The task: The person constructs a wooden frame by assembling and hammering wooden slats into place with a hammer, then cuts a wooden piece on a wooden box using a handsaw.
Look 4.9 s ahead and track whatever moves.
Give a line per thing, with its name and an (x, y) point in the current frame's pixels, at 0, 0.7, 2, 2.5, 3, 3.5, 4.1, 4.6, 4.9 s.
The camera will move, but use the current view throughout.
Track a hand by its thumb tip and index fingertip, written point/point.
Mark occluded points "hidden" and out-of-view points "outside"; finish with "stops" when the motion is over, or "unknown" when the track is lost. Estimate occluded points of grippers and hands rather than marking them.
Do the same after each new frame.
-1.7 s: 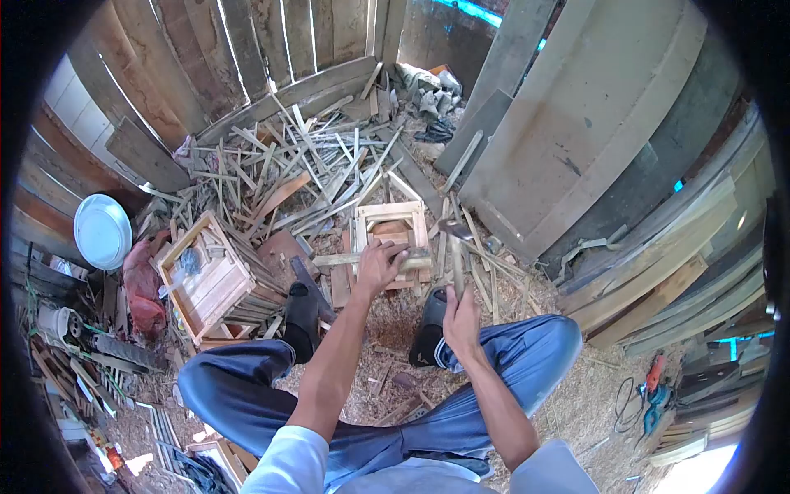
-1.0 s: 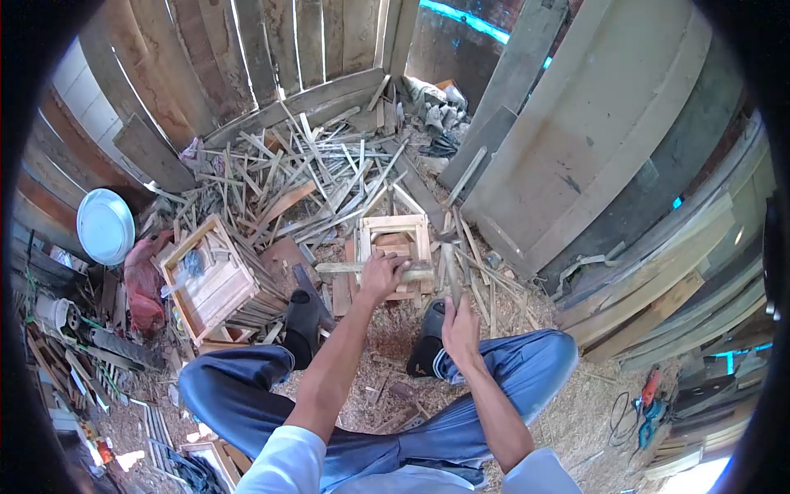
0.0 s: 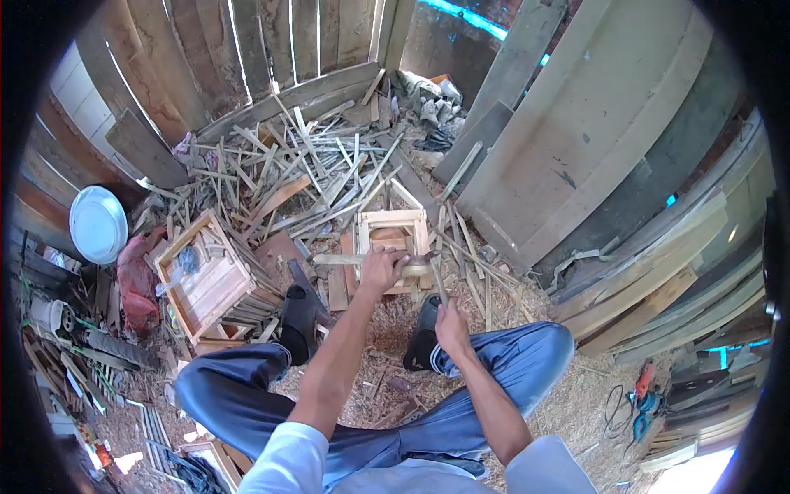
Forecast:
claw hammer with wooden handle: (438, 280) (430, 282) (442, 273) (431, 277) (436, 275) (451, 268) (457, 265) (465, 261) (442, 262)
pale greenish wooden slat: (368, 261) (366, 256) (375, 270) (371, 270) (372, 264) (375, 230) (395, 243) (397, 241) (362, 247)
left hand: (408, 257)/(405, 255) (405, 256)/(403, 253) (355, 268)/(347, 261) (353, 267)/(343, 265) (353, 266)/(340, 260) (380, 232)/(361, 222) (399, 238)/(387, 235) (380, 248)/(374, 248) (349, 255)/(343, 260)
right hand: (443, 303)/(449, 305) (440, 305)/(446, 305) (442, 297)/(448, 294) (436, 296)/(444, 296) (436, 296)/(444, 298) (444, 288)/(449, 295) (447, 283)/(448, 292) (452, 279)/(451, 287) (436, 284)/(437, 287)

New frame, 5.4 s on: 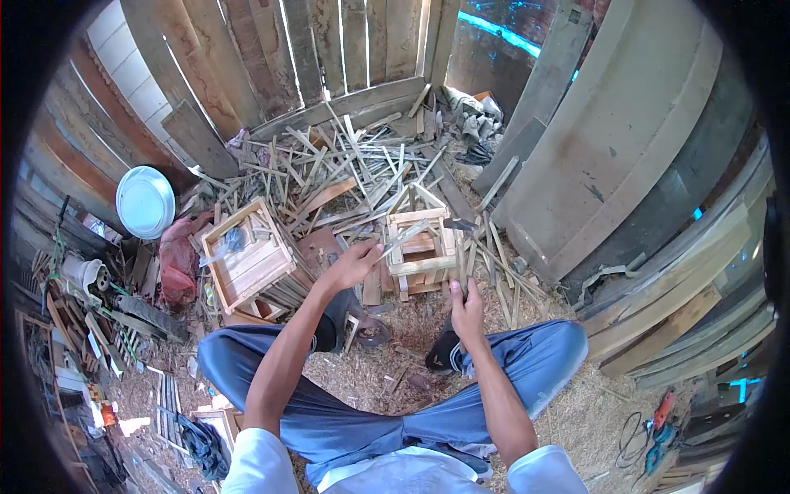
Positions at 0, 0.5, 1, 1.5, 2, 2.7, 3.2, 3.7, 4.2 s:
claw hammer with wooden handle: (462, 257) (402, 306) (402, 310) hidden hidden (411, 358) stops
pale greenish wooden slat: (395, 242) (337, 298) (347, 313) (343, 333) (332, 337) (254, 284) (260, 284) (266, 289) (259, 290)
handsaw: (354, 309) (354, 309) (354, 309) (354, 309) (357, 303) (330, 270) (334, 261) (316, 260) (316, 264)
left hand: (382, 243)/(374, 260) (342, 279)/(349, 283) (355, 311)/(352, 312) (351, 321)/(348, 322) (338, 328)/(334, 330) (267, 260)/(266, 265) (289, 259)/(271, 258) (303, 263)/(285, 266) (279, 267)/(279, 265)
right hand: (456, 281)/(456, 280) (419, 319)/(421, 309) (421, 318)/(417, 309) (390, 328)/(387, 325) (388, 340)/(387, 339) (344, 289)/(353, 298) (359, 293)/(363, 302) (341, 297)/(347, 310) (336, 301)/(347, 310)

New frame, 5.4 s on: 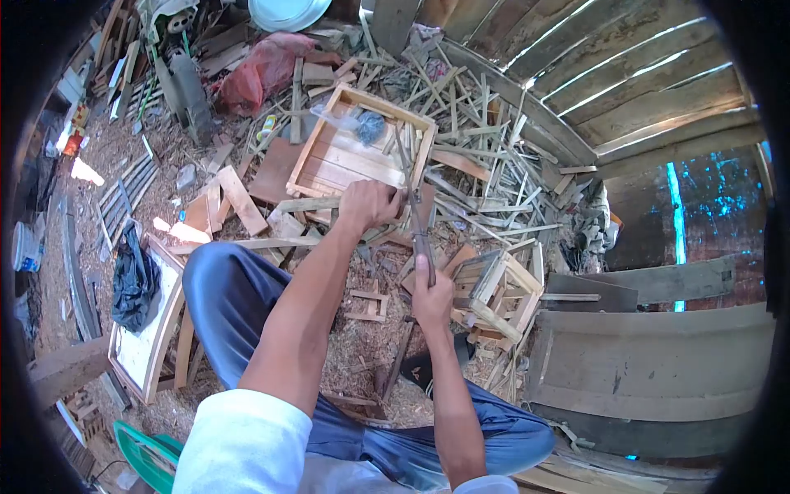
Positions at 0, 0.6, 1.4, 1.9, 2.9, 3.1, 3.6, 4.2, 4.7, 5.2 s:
handsaw: (415, 216) (421, 228) (416, 212) (418, 211) (420, 258) (420, 257) (418, 226) (418, 235) (427, 274) (420, 255)
right hand: (425, 260)/(422, 288) (426, 270)/(424, 291) (428, 255)/(422, 275) (421, 252)/(419, 267) (421, 294)/(417, 308) (421, 290)/(416, 305) (420, 258)/(416, 274) (418, 269)/(415, 282) (431, 307)/(424, 316) (422, 301)/(417, 319)

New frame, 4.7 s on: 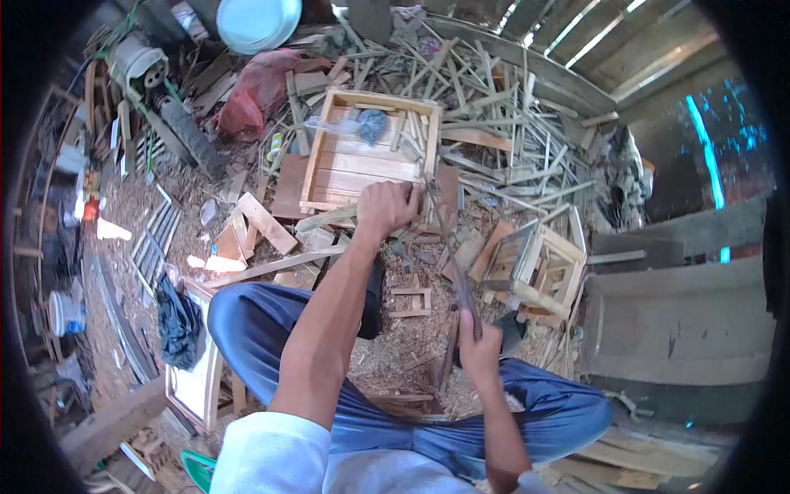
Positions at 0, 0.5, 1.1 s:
handsaw: (456, 269) (447, 248) (435, 219)
right hand: (464, 304)/(461, 312) (456, 297)/(456, 315) (447, 264)/(447, 281)

